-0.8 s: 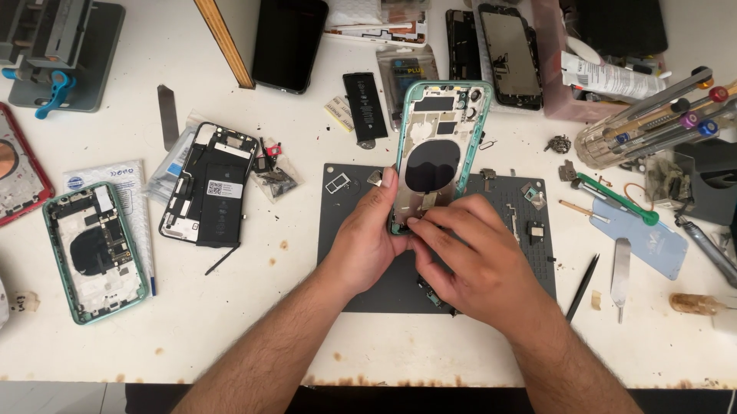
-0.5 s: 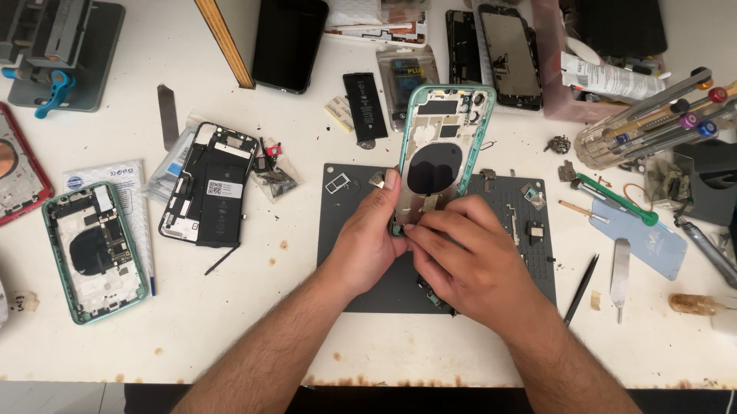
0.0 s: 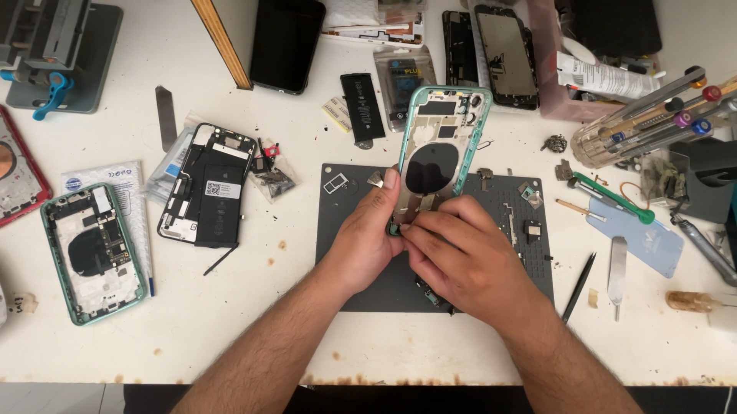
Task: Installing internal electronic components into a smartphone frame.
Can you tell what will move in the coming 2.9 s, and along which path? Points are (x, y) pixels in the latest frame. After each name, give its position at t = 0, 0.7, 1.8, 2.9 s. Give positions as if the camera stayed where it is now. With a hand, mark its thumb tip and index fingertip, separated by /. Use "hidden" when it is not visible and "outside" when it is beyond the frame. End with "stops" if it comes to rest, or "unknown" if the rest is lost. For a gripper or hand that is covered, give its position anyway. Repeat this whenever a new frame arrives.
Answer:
left hand: (393, 169)/(418, 198) (399, 174)/(422, 206) (392, 169)/(431, 182) (403, 225)/(423, 163)
right hand: (406, 240)/(407, 231) (410, 238)/(405, 241) (425, 233)/(414, 231) (434, 247)/(438, 246)

